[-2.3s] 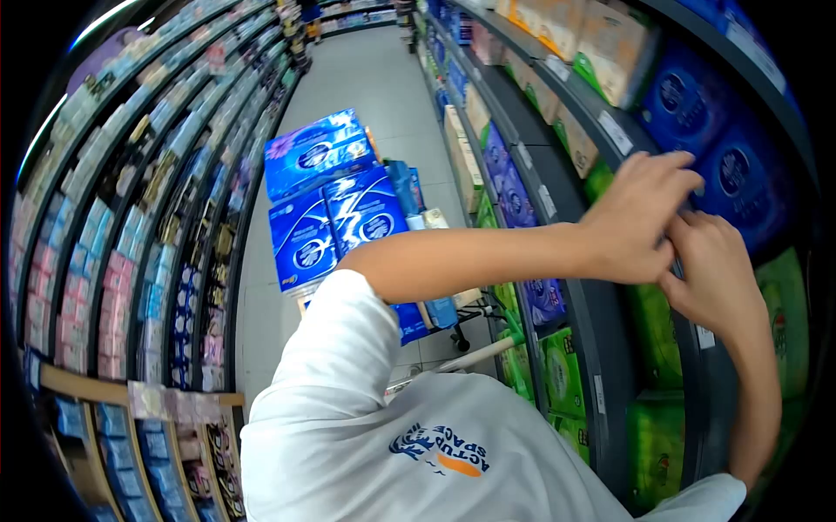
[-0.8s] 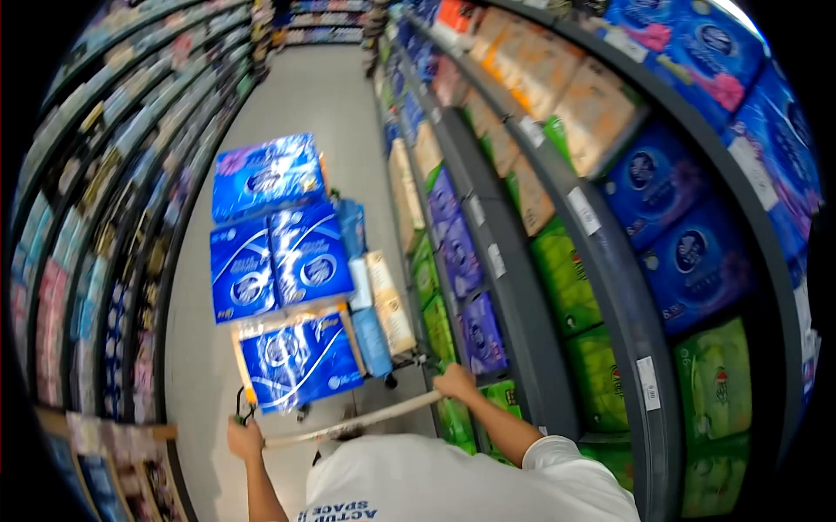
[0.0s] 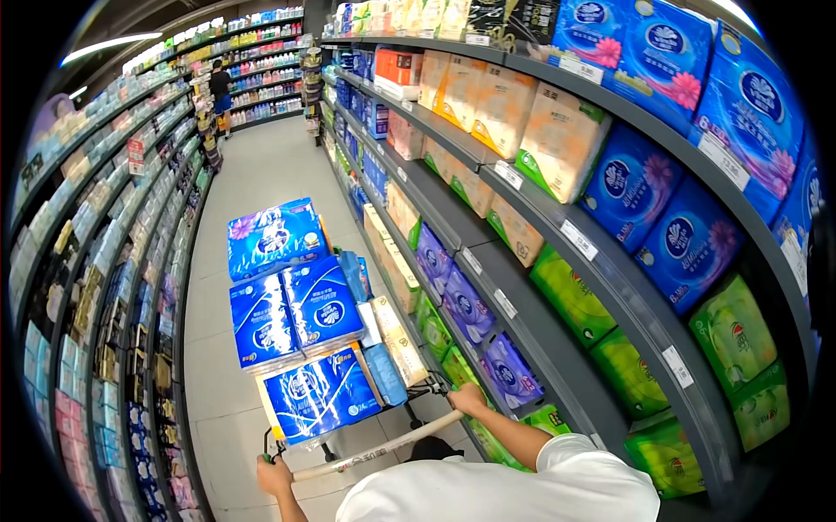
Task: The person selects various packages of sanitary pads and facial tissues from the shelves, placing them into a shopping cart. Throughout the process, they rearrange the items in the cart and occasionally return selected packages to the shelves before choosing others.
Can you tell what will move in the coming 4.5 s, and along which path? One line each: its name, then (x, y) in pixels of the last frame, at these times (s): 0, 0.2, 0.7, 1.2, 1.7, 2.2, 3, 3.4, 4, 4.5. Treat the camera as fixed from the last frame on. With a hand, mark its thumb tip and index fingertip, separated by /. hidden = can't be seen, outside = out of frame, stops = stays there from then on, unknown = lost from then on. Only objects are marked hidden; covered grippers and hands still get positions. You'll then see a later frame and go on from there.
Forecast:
shopping cart: (342, 378) (338, 365) (330, 322) (319, 289) (307, 257) (296, 221) (285, 180) (281, 172) (281, 158) (286, 146)
left hand: (275, 457)/(269, 457) (271, 438)/(264, 440) (268, 392)/(262, 393) (262, 343)/(258, 346) (250, 302)/(247, 305) (245, 263)/(241, 266) (244, 214)/(240, 216) (242, 196)/(238, 199) (243, 178)/(239, 183) (251, 169)/(247, 172)
right hand: (450, 392)/(456, 398) (443, 375)/(452, 380) (431, 340)/(437, 343) (413, 301)/(417, 303) (387, 265)/(389, 269) (366, 231)/(368, 234) (343, 185)/(349, 187) (333, 182)/(339, 187) (325, 164)/(330, 169) (327, 152)/(332, 155)

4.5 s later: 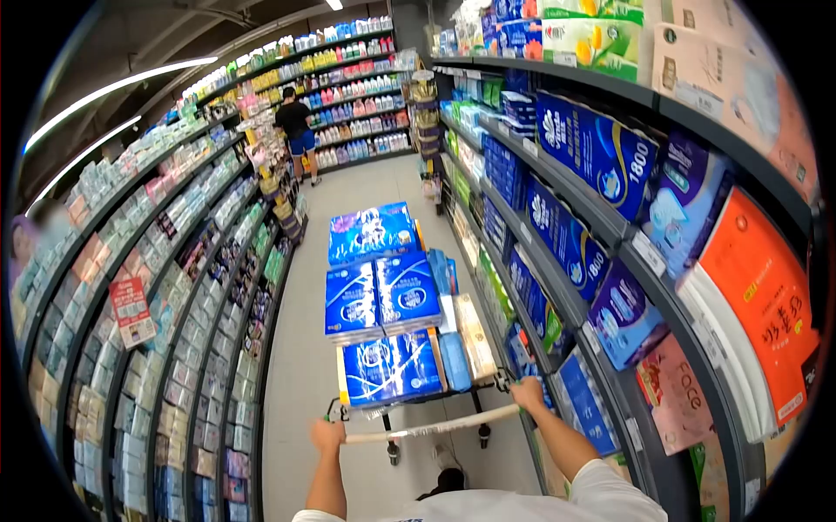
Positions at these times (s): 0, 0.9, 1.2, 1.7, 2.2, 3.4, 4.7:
shopping cart: (411, 359) (419, 304) (420, 292) (411, 272) (399, 256) (395, 229) (398, 202)
blue Vinda pocket tissue multipack: (392, 368) (392, 368) (392, 368) (392, 368) (392, 368) (392, 368) (460, 94)
left hand: (336, 423)/(328, 424) (353, 342)/(344, 344) (358, 323)/(349, 327) (359, 291)/(349, 295) (349, 266)/(342, 271) (347, 225)/(341, 227) (450, 107)/(450, 99)
right hand: (510, 385)/(518, 386) (500, 304)/(509, 306) (496, 284)/(504, 287) (485, 256)/(491, 260) (466, 239)/(472, 241) (442, 199)/(446, 201) (459, 96)/(465, 80)

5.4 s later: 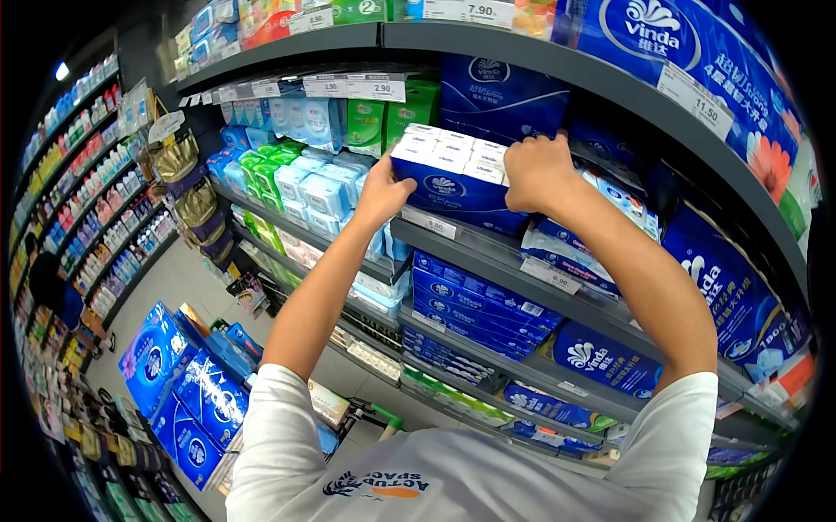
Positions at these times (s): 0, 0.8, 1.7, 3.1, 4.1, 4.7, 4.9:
blue Vinda pocket tissue multipack: (464, 176) (446, 171) (476, 185) stops
blue Vinda pocket tissue multipack: (213, 398) (213, 398) (221, 395) (379, 186) (481, 119) (474, 112) (475, 111)
left hand: (410, 182)/(406, 148) (380, 178)/(367, 160) (264, 464)/(252, 460) (344, 241)/(318, 213) (419, 121)/(419, 109) (423, 113)/(423, 100) (422, 115)/(421, 99)
right hand: (527, 189)/(524, 166) (429, 188)/(425, 166) (194, 377)/(191, 355) (458, 228)/(477, 188) (520, 177)/(582, 119) (526, 169)/(574, 108) (528, 169)/(576, 109)

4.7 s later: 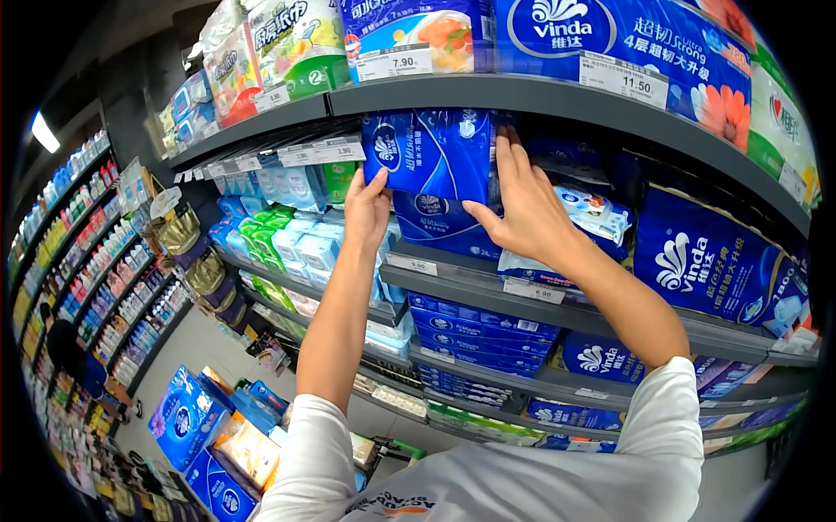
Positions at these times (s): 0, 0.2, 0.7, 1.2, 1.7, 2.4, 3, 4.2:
left hand: (383, 167)/(381, 153) (382, 169)/(379, 153) (384, 171)/(378, 154) (395, 167)/(382, 151) (399, 167)/(383, 159) (529, 237)/(537, 205) (484, 284)/(482, 248) outside
right hand: (476, 199)/(508, 130) (476, 199)/(510, 130) (482, 204)/(511, 134) (495, 188)/(514, 135) (499, 179)/(516, 171) (573, 222)/(587, 190) (609, 256)/(613, 228) (239, 487)/(245, 485)

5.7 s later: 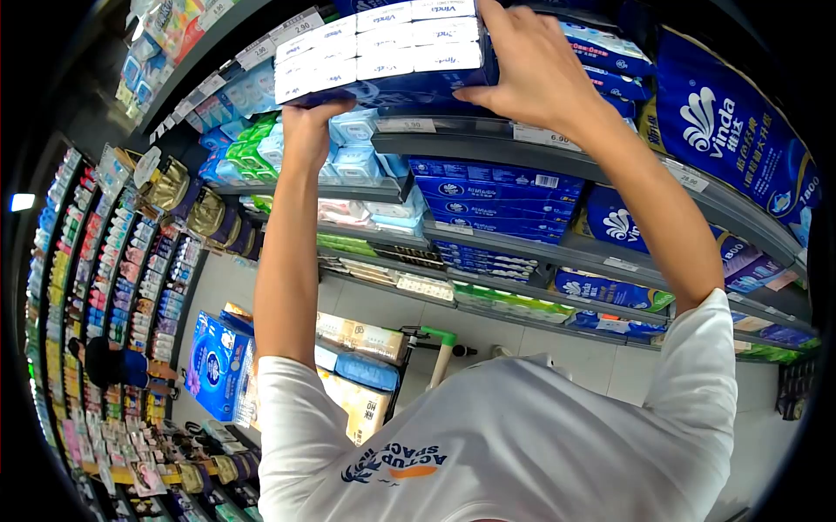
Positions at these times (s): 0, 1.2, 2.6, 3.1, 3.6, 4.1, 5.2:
shopping cart: (346, 385) (346, 385) (346, 385) (346, 385) (346, 385) (347, 406) (367, 424)
blue Vinda pocket tissue multipack: (383, 59) (415, 76) (417, 78) (399, 88) (419, 87) stops
left hand: (347, 101)/(337, 74) (367, 93)/(370, 86) (357, 116)/(340, 90) (346, 132)/(335, 112) (295, 328)/(281, 302) (383, 486)/(382, 482) (404, 502)/(409, 505)
right hand: (474, 86)/outside (466, 69)/(492, 34) (439, 104)/(412, 39) (404, 49)/outside (382, 210)/(373, 179) (416, 368)/(416, 343) (446, 382)/(452, 370)

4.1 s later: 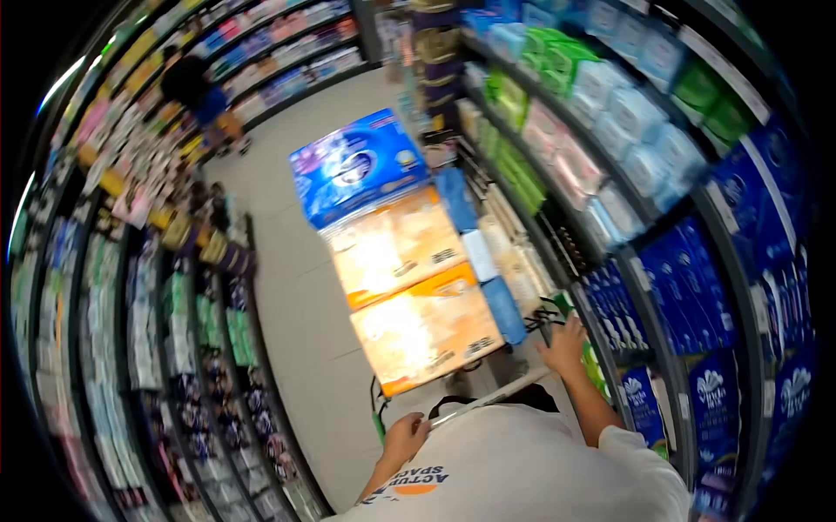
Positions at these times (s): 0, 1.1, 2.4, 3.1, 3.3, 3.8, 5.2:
shopping cart: (438, 313) (438, 344) (461, 419) (496, 481) (504, 497) (533, 516) outside
left hand: (421, 416)/(418, 409) (408, 437)/(401, 441) (426, 507)/(421, 506) outside outside outside outside
right hand: (538, 340)/(556, 323) (549, 372)/(558, 367) (563, 457)/(574, 442) (584, 503)/(591, 496) (590, 512)/(596, 506) (612, 519)/(616, 514) outside

